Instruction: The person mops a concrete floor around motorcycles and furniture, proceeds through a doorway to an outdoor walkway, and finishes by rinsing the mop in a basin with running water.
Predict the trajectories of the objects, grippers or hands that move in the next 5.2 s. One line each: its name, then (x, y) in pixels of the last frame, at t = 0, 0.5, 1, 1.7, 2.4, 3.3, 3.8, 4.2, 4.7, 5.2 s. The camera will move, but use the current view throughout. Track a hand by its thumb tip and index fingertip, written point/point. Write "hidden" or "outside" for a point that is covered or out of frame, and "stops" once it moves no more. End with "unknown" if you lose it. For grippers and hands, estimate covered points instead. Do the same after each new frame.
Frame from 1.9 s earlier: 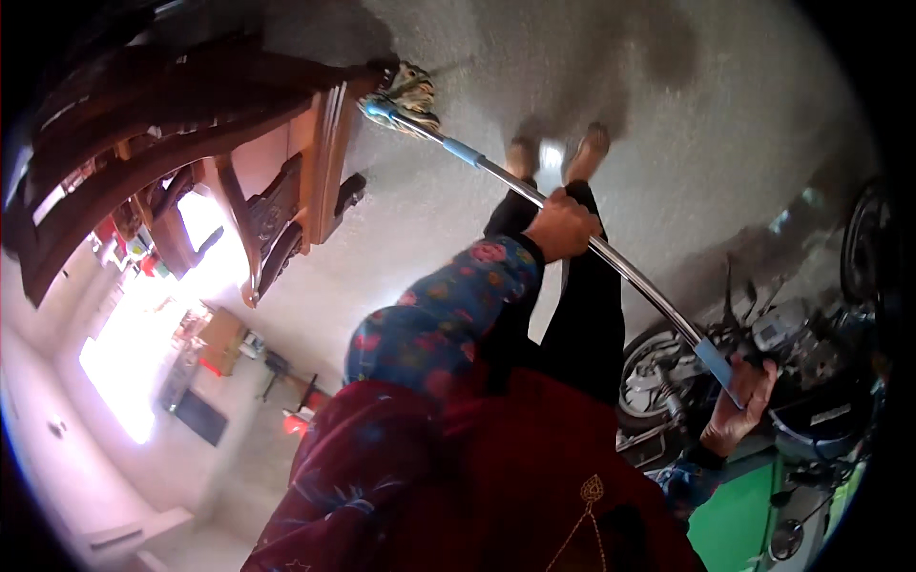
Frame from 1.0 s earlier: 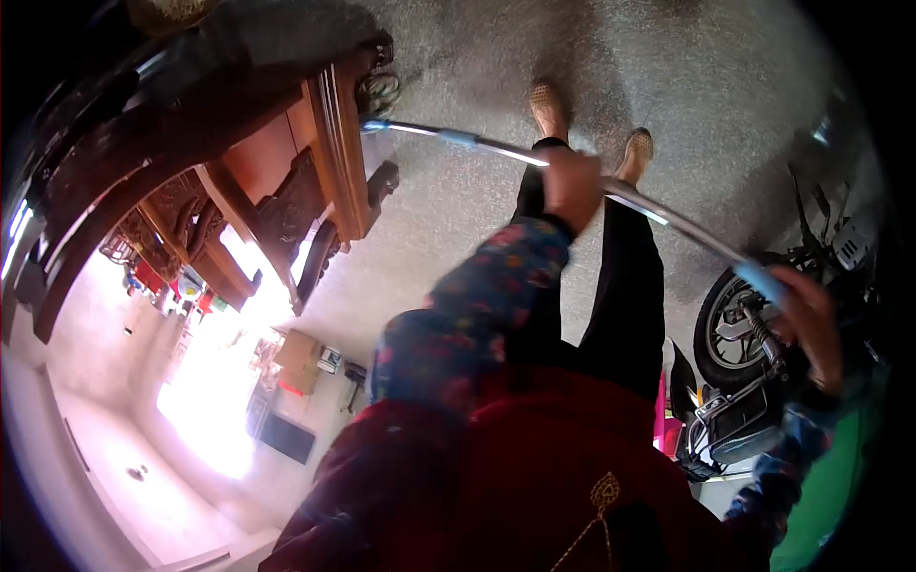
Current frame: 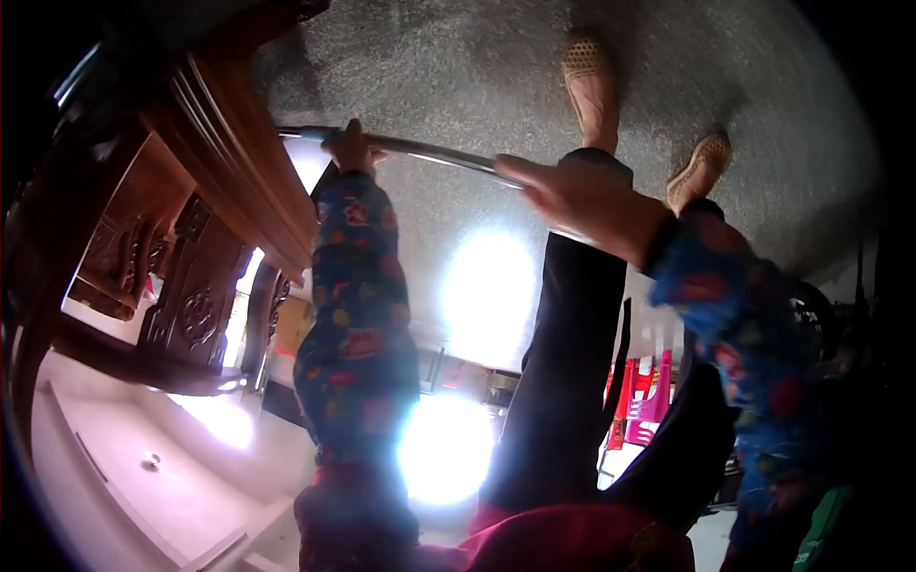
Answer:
string mop with steel and blue handle: (358, 140) (382, 153) (697, 324) (787, 136) hidden hidden (868, 360) hidden hidden (859, 355)
left hand: (360, 118)/(371, 130) (460, 124)/(468, 140) (754, 393)/(725, 363) (715, 175)/(701, 164) unknown
right hand: (544, 197)/(523, 163) (652, 233)/(628, 188) (718, 566)/(736, 530) outside/(696, 533) (767, 545)/(814, 485) unknown

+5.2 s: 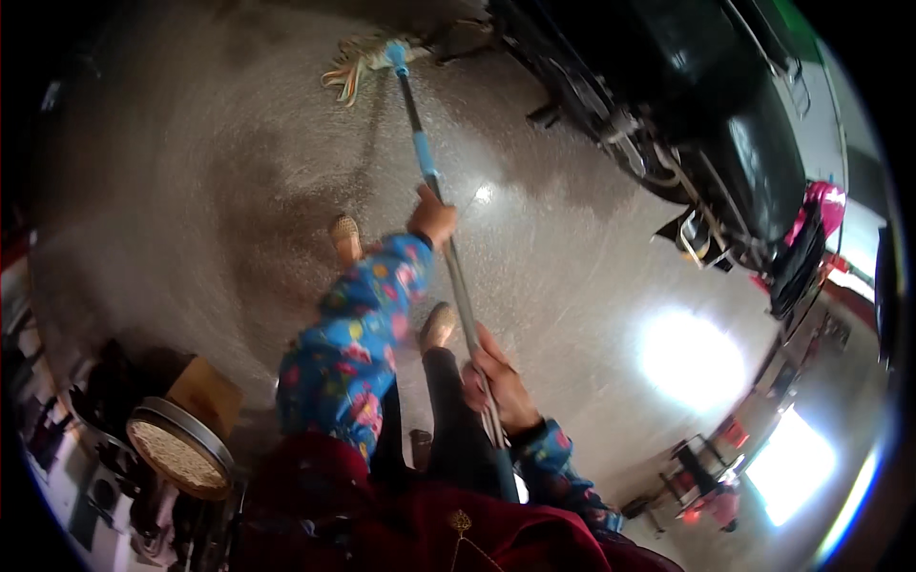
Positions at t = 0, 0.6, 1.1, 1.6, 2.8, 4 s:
string mop with steel and blue handle: (425, 154) (506, 269) (499, 176) (501, 243) (458, 340) (481, 375)
left hand: (448, 211)/(429, 198) (505, 323)/(490, 298) (504, 146)/(492, 124) (500, 299)/(487, 271) (481, 385)/(461, 370) (521, 389)/(504, 383)
right hand: (480, 359)/(474, 334) (514, 447)/(511, 425) (504, 260)/(498, 244) (502, 404)/(497, 389) (515, 482)/(515, 455) (571, 473)/(567, 454)

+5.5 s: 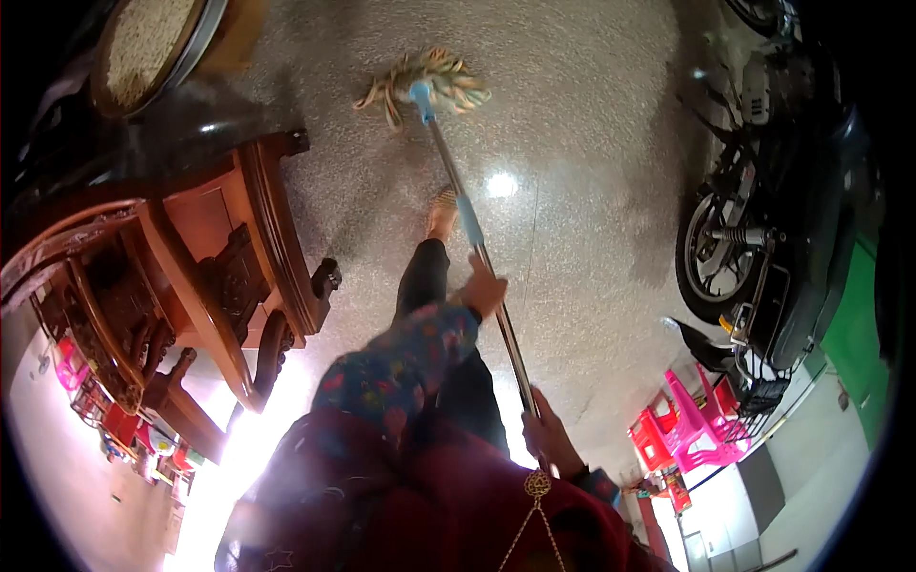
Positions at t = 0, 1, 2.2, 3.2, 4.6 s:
string mop with steel and blue handle: (469, 220) (501, 359) (608, 434) (560, 496) (575, 510)
left hand: (500, 278)/(474, 255) (508, 362)/(496, 360) (576, 430)/(575, 430) (543, 490)/(543, 491) (560, 509)/(560, 508)
right hand: (524, 416)/(528, 386) (540, 484)/(542, 463) (539, 482)/(536, 474) (537, 515)/(533, 512) (557, 527)/(556, 524)

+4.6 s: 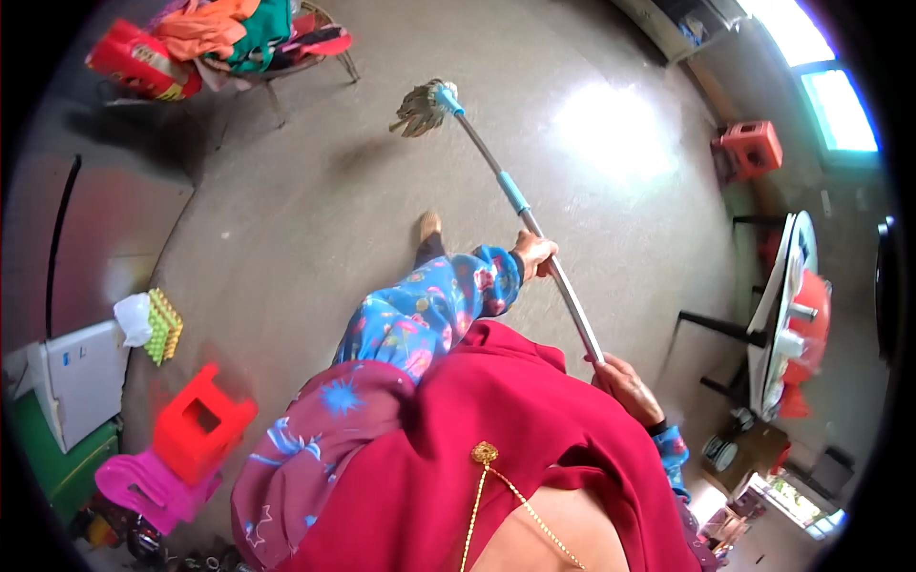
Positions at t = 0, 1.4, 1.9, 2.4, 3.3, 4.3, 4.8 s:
string mop with steel and blue handle: (512, 193) outside outside outside outside hidden hidden
left hand: (555, 258)/(550, 260) outside outside outside outside outside outside
right hand: (597, 376)/(585, 373) outside outside outside unknown

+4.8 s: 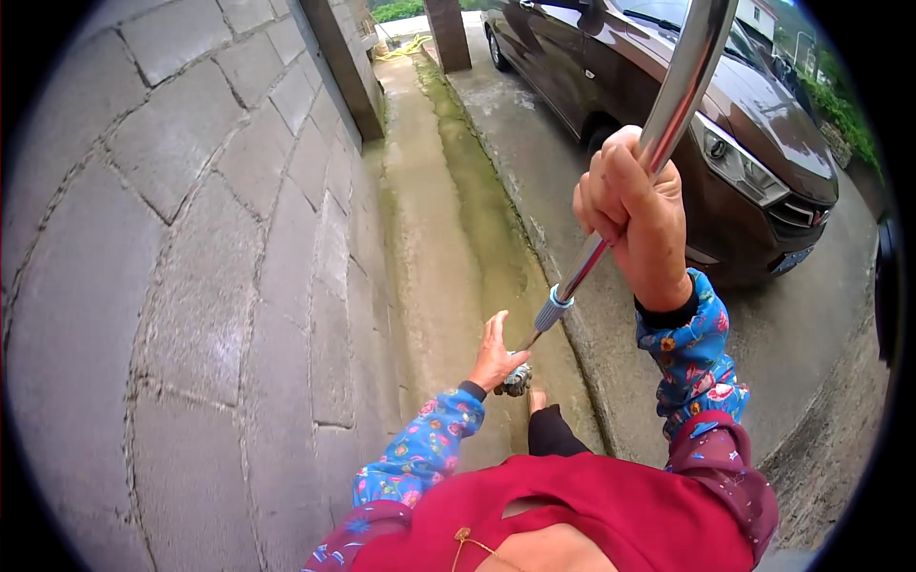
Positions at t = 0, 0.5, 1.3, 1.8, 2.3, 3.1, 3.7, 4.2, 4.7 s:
string mop with steel and blue handle: (552, 309) (468, 126) (466, 63) (464, 31) (450, 26) (432, 15) (411, 10) (391, 16) (387, 28)
left hand: (521, 347)/(499, 309) (463, 214)/(456, 208) (457, 104)/(452, 102) (400, 124)/(398, 130) (405, 93)/(404, 95) (406, 67)/(406, 69) (399, 70)/(398, 72) (390, 58)/(390, 60) (406, 63)/(406, 64)
right hand: (606, 116)/(609, 149) (469, 9)/(468, 18) (454, 31)/(458, 33) (466, 23)/(468, 26) (452, 21)/(453, 22) (434, 10)/(434, 12) (410, 4)/(411, 5) (399, 3)/(399, 5) (386, 26)/(386, 28)

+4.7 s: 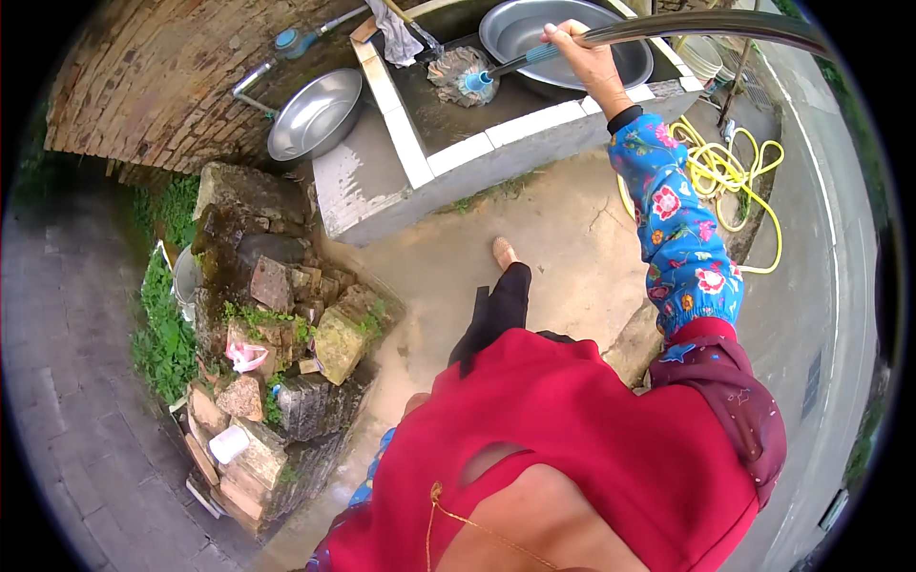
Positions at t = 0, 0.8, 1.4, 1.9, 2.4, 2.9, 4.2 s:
string mop with steel and blue handle: (551, 51) outside (591, 18) outside outside outside outside
left hand: (435, 399)/(434, 396) outside (539, 35)/(547, 40) (556, 15)/(566, 24) outside outside (502, 0)/(511, 2)
right hand: (549, 31)/(548, 43) outside outside unknown

